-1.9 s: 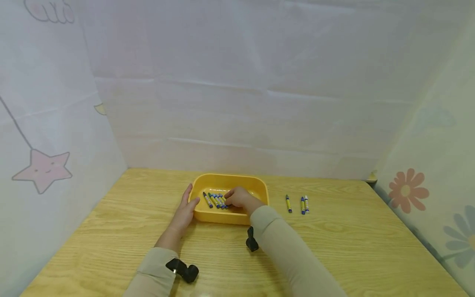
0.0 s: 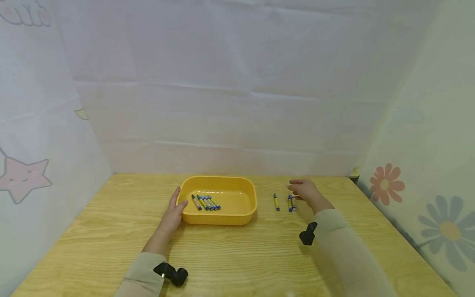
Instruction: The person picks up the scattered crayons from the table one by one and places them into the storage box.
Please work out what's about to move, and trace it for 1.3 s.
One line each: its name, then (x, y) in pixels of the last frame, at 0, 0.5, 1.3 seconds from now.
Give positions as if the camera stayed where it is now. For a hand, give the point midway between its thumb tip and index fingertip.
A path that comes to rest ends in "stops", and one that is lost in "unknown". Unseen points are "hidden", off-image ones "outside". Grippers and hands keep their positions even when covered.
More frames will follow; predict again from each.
right hand: (294, 184) (301, 196) (301, 203)

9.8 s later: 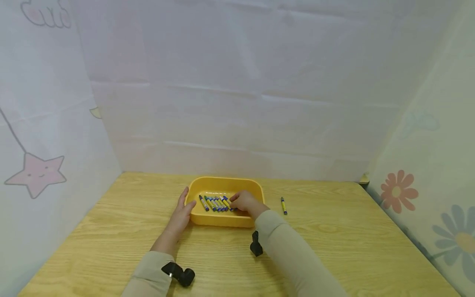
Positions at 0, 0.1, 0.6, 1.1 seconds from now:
right hand: (234, 206) (233, 206) (234, 203) (247, 184)

